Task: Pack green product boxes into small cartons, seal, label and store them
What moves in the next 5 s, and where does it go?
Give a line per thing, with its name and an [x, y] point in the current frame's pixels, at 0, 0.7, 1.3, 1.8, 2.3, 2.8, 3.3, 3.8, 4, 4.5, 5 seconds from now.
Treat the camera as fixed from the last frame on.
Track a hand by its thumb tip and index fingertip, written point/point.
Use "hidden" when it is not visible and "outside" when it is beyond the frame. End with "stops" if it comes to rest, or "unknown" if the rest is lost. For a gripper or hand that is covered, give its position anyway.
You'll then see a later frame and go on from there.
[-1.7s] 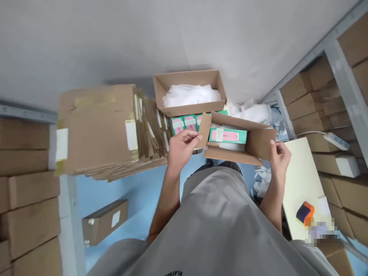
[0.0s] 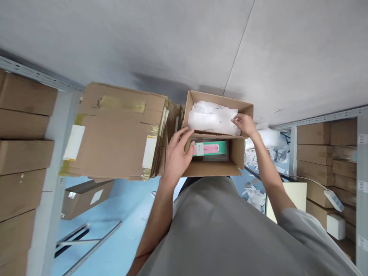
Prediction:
white foam wrap sheet: [217, 120] [214, 117] [212, 116] [237, 128] [214, 151] [206, 153] stops
white foam wrap sheet: hidden hidden hidden [212, 124] [212, 124] [212, 124] [212, 119] [201, 177] [218, 152] [215, 177] [204, 170]
right hand: [231, 119]/[233, 121] [219, 123]/[221, 117] [218, 123]/[220, 125] [235, 147]/[238, 148] [226, 158]/[225, 153] [222, 123]/[219, 116] [221, 123]/[220, 123] [222, 161]/[221, 164] [211, 164]/[209, 165] [221, 156]/[224, 146] [209, 163]/[210, 164]

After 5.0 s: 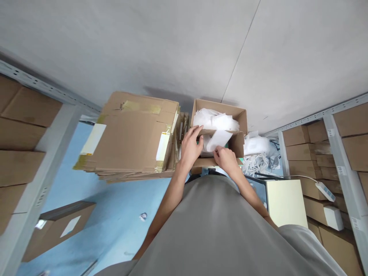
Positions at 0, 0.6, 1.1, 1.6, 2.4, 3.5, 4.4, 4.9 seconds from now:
small brown cardboard carton: [219, 149] [219, 147] [238, 167] [288, 204] [309, 227] [307, 224] [308, 225] [302, 221]
white foam wrap sheet: [206, 149] [204, 149] [223, 163] [265, 189] [291, 211] [290, 212] [295, 211] hidden
white foam wrap sheet: [219, 140] [215, 144] [246, 163] [322, 218] [340, 244] [332, 237] [342, 242] hidden
left hand: [201, 137]/[205, 125] [193, 149]/[190, 144] [213, 158]/[212, 160] [273, 189]/[272, 191] [305, 210]/[303, 210] [297, 217]/[302, 213] [304, 219]/[314, 210] [299, 206]/[298, 205]
right hand: [215, 152]/[215, 154] [244, 147]/[244, 149] [265, 181]/[262, 186] [304, 225]/[297, 226] [312, 251]/[307, 249] [302, 239]/[304, 236] [310, 238]/[317, 238] [309, 237]/[306, 240]

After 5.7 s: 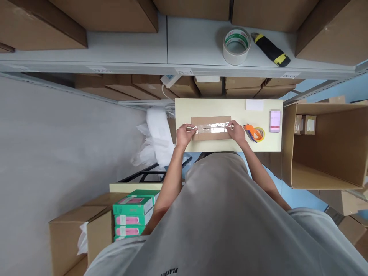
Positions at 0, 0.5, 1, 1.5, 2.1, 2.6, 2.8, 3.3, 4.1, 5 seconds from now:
small brown cardboard carton: [211, 128] [211, 128] [211, 128] [194, 128] stops
orange and blue tape dispenser: [254, 133] [254, 131] [252, 129] [228, 122] [201, 132] [204, 136] [205, 136] [209, 144] [207, 125] [204, 127]
left hand: [197, 128]/[194, 128] [197, 131]/[196, 126] [201, 129]/[203, 128] [215, 139]/[214, 135] [172, 138]/[172, 125] [166, 145]/[171, 141] [170, 146]/[171, 143] [178, 139]/[181, 141] [190, 126]/[189, 128] [194, 126]/[195, 129]
right hand: [227, 127]/[228, 127] [247, 133]/[246, 131] [248, 133]/[251, 131] [222, 134]/[220, 127] [196, 146]/[199, 138] [202, 151]/[200, 142] [204, 151]/[202, 143] [208, 156]/[219, 153] [199, 131]/[216, 128] [196, 133]/[211, 130]

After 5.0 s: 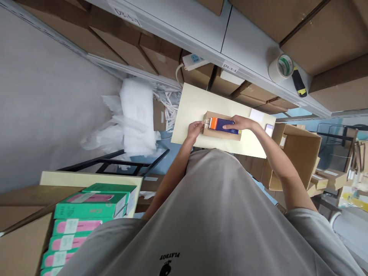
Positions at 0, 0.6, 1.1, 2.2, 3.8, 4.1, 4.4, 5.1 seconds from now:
small brown cardboard carton: [222, 127] [222, 127] [222, 127] [233, 126] [236, 128] [231, 128] [229, 128] [231, 125]
orange and blue tape dispenser: [223, 125] [223, 126] [224, 126] [247, 130] [252, 133] stops
left hand: [205, 121]/[203, 124] [206, 121]/[203, 123] [204, 120]/[202, 122] [204, 122]/[200, 124] [220, 124]/[200, 116] [220, 125]/[202, 116] unknown
right hand: [221, 130]/[228, 130] [220, 131]/[230, 130] [220, 131]/[230, 130] [241, 134]/[245, 135] [236, 128]/[240, 124] [236, 124]/[238, 122] [241, 126]/[241, 122] [237, 128]/[240, 121]

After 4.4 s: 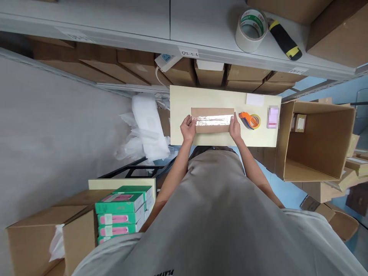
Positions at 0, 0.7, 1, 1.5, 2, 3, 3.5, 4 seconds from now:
small brown cardboard carton: [213, 120] [214, 117] [217, 116] [208, 112] [205, 115] stops
orange and blue tape dispenser: [250, 120] [250, 120] [250, 120] [250, 120] [249, 118] [240, 134] [240, 139] [244, 142]
right hand: [232, 116]/[235, 110] [227, 118]/[230, 110] [236, 116]/[238, 115] [225, 127]/[228, 121] [245, 128]/[248, 119] [237, 136]/[234, 136] [240, 145]/[238, 140] [245, 148]/[245, 146]

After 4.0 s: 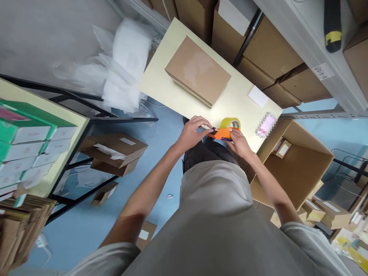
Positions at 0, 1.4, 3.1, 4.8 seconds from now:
small brown cardboard carton: [198, 71] [198, 71] [202, 70] [210, 77]
orange and blue tape dispenser: [225, 131] [232, 131] [225, 125] [233, 99]
left hand: [214, 129]/[212, 129] [197, 122]/[196, 126] [214, 93]/[206, 90] [193, 96]/[192, 88]
right hand: [223, 141]/[224, 139] [229, 139]/[233, 138] [221, 132]/[222, 128] [229, 103]/[228, 107]

